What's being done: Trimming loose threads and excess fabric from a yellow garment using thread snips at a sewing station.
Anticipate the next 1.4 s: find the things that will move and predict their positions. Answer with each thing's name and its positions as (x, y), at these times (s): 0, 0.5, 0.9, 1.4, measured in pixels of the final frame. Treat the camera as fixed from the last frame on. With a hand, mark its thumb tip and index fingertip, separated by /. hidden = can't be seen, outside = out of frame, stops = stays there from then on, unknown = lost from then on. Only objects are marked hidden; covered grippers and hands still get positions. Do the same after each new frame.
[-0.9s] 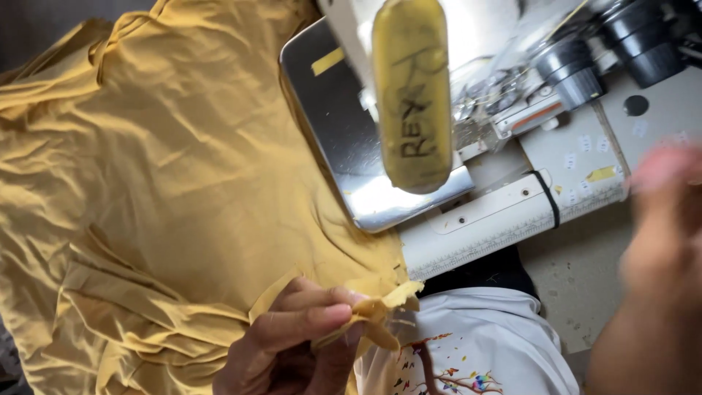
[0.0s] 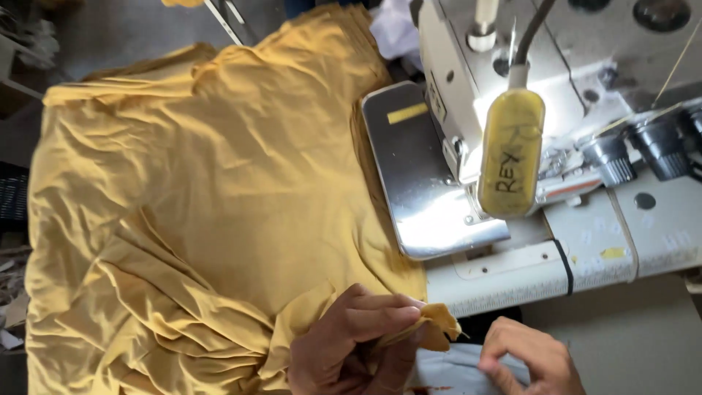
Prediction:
yellow garment: (258, 335) (289, 338) (302, 330) (332, 328)
left hand: (414, 325)/(415, 310) (474, 342)/(474, 338) (476, 340)/(463, 308) (425, 371)/(458, 324)
right hand: (485, 354)/(492, 366) (461, 391)/(456, 389) (631, 365)/(633, 373) outside/(512, 356)

